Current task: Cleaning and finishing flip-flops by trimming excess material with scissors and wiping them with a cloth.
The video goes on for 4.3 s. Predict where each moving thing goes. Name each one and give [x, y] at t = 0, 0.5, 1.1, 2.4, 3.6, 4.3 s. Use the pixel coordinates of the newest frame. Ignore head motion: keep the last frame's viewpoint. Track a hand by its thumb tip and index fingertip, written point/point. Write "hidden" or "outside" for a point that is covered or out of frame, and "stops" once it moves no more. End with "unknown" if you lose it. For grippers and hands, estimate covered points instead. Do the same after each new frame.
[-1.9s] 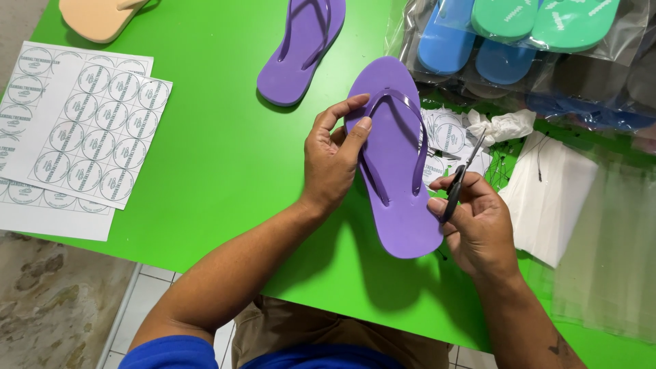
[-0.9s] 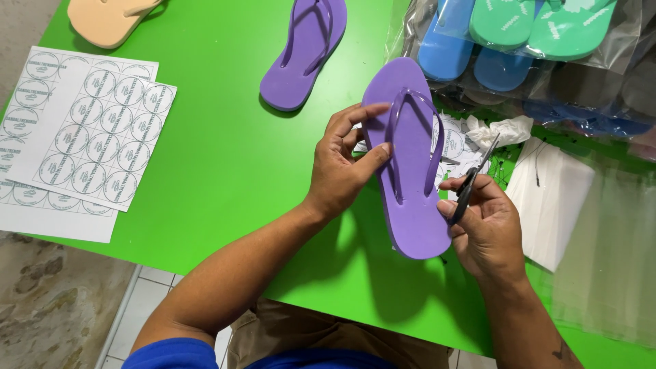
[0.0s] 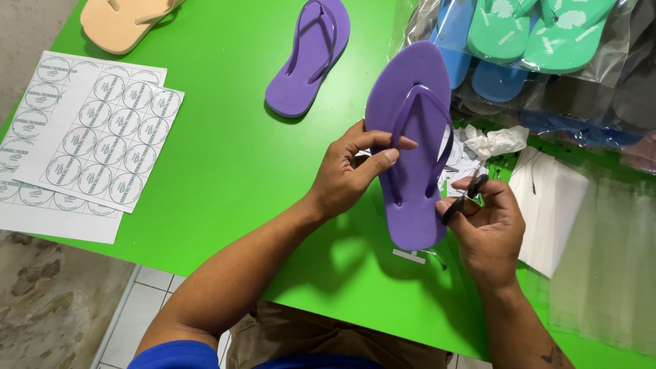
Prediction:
purple flip-flop: [412, 147] [413, 150] [407, 151] [388, 178] [384, 177] [392, 195]
black-handled scissors: [468, 192] [483, 177] [467, 188] [452, 200] [442, 200] [428, 210]
left hand: [396, 151]/[404, 140] [409, 161]/[409, 160] [401, 143]/[394, 126] [409, 165]/[411, 156] [400, 148]/[402, 135] [412, 170]/[409, 165]
right hand: [441, 205]/[464, 187] [451, 195]/[475, 183] [443, 204]/[468, 188] [435, 222]/[445, 219] [430, 216]/[429, 228] [417, 232]/[427, 240]

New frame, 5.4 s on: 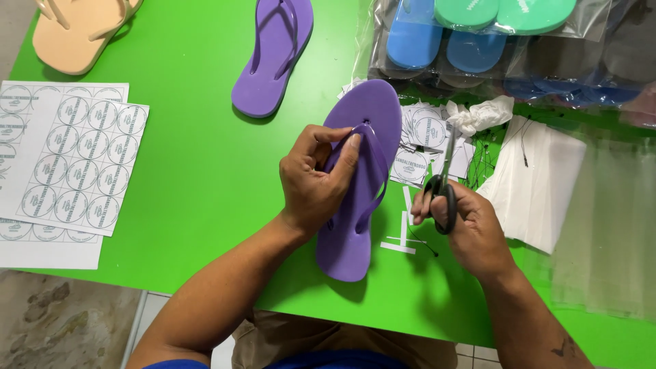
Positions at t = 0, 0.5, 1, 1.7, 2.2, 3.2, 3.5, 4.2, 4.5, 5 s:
purple flip-flop: [359, 178] [368, 167] [386, 164] [348, 137] [345, 138] [364, 154] [365, 155] [375, 199] [375, 203] [357, 183]
black-handled scissors: [444, 179] [401, 192] [405, 202] [487, 151] [448, 165] [437, 179] stops
crumpled white cloth: [481, 115] [481, 115] [481, 115] [481, 115] [481, 115] [472, 119] [511, 116] [436, 171] [433, 180] [466, 162]
left hand: [359, 138]/[358, 132] [355, 128]/[345, 118] [367, 136]/[372, 129] [320, 113]/[328, 107] [317, 111]/[325, 108] [345, 129]/[348, 125] [345, 128]/[348, 123] [383, 158]/[378, 130] [390, 161]/[382, 155] [367, 137]/[351, 145]
right hand: [431, 199]/[423, 215] [396, 223]/[417, 193] [399, 228]/[422, 200] [473, 159]/[503, 174] [460, 180]/[482, 175] [472, 117]/[493, 120] [518, 104]/[534, 112] [402, 167]/[405, 186] [399, 174]/[401, 192] [491, 129]/[448, 144]

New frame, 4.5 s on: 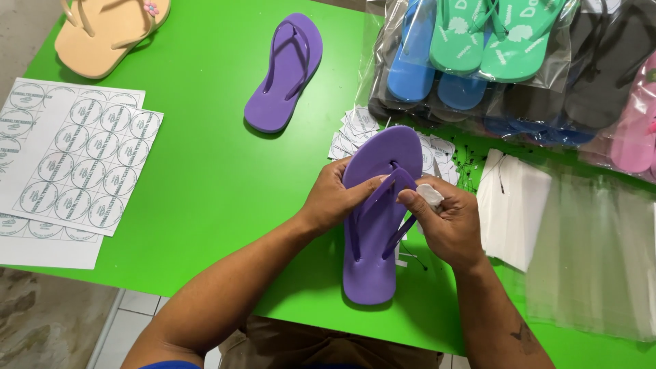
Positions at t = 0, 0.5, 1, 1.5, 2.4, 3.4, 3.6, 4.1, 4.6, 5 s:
purple flip-flop: [377, 215] [361, 196] [370, 212] [378, 225] [386, 221] [355, 189] [350, 181] [374, 203] [367, 215] [364, 195]
crumpled white cloth: [429, 196] [456, 184] [449, 178] [456, 174] [427, 191] [388, 201] [383, 199] [433, 175] [394, 206] [406, 190]
left hand: [392, 178]/[385, 173] [373, 156]/[358, 162] [375, 178]/[369, 182] [388, 188]/[377, 191] [404, 192]/[411, 181] [336, 144]/[360, 157] [332, 136]/[357, 150] [372, 166]/[386, 151] [378, 166]/[380, 152] [358, 158]/[371, 139]
right hand: [400, 189]/[400, 206] [477, 156]/[440, 167] [477, 160]/[441, 199] [444, 177]/[443, 152] [431, 176]/[432, 164] [394, 194]/[389, 181] [384, 198]/[386, 176] [419, 183]/[438, 160] [397, 204]/[388, 188] [402, 196]/[411, 180]

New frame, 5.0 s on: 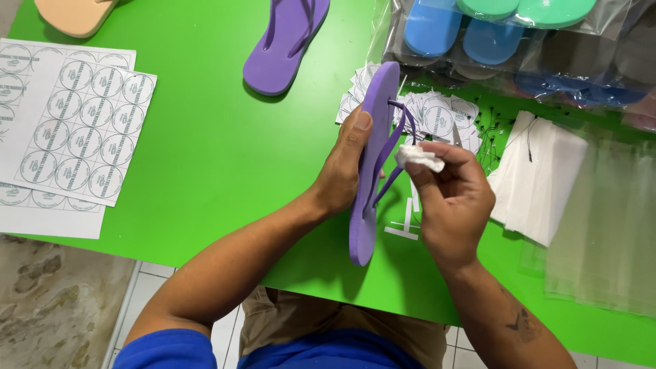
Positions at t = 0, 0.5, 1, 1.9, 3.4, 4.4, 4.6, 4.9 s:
purple flip-flop: [372, 164] [384, 176] [375, 167] [383, 166] [392, 181] [395, 189] [394, 181] [392, 176]
crumpled white cloth: [419, 158] [405, 165] [387, 188] [473, 147] [483, 138] [468, 137] [478, 138] [487, 131]
left hand: [366, 121]/[381, 100] [383, 137]/[395, 104] [355, 113]/[384, 146] [416, 160]/[400, 145] [414, 189]/[406, 171] [420, 201]/[416, 182] [419, 190]/[411, 170] [415, 182]/[408, 159]
right hand: [413, 165]/[425, 146] [408, 174]/[405, 148] [385, 193]/[387, 177] [447, 152]/[470, 135] [457, 134]/[475, 130] [449, 139]/[467, 128] [456, 135]/[473, 128] [470, 127]/[487, 123]

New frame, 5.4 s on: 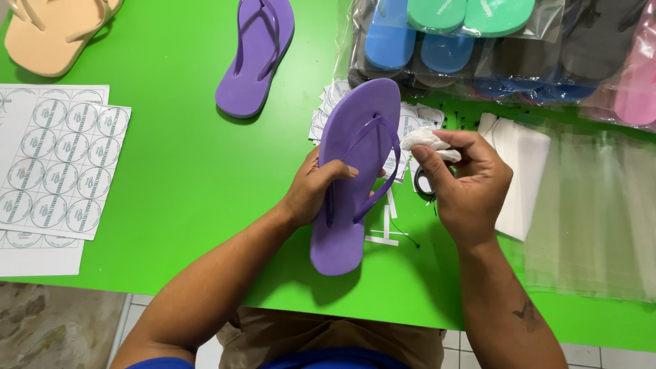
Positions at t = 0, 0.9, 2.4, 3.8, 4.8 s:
purple flip-flop: [355, 176] [362, 186] [360, 180] [359, 163] [363, 170]
crumpled white cloth: [428, 144] [396, 157] [397, 153] [383, 167] [396, 165]
left hand: [369, 175]/[368, 160] [343, 137]/[384, 145] [338, 135]/[364, 129] [347, 160]/[320, 102] [350, 165]/[324, 105]
right hand: [415, 148]/[432, 137] [389, 159]/[403, 150] [390, 154]/[403, 143] [376, 167]/[385, 153] [383, 165]/[398, 153]

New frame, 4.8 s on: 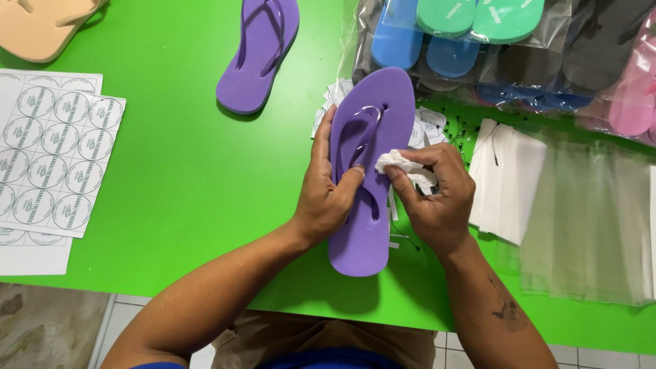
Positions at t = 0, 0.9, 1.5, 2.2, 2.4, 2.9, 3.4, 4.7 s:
purple flip-flop: [369, 171] [369, 170] [383, 185] [362, 162] [351, 157] [358, 149] [324, 128] [308, 120]
crumpled white cloth: [404, 167] [417, 165] [473, 136] [429, 148] [426, 157] [358, 187] [336, 221] [351, 201]
left hand: [357, 166]/[332, 104] [355, 168]/[331, 106] [371, 182]/[361, 117] [371, 152]/[366, 148] [348, 128]/[359, 137] [333, 125]/[367, 122] [282, 99]/[344, 110] [264, 106]/[326, 101]
right hand: [391, 167]/[405, 156] [406, 165]/[422, 154] [463, 126]/[481, 126] [426, 144]/[431, 140] [420, 157]/[434, 149] [364, 186]/[359, 173] [346, 217]/[335, 206] [351, 204]/[361, 196]

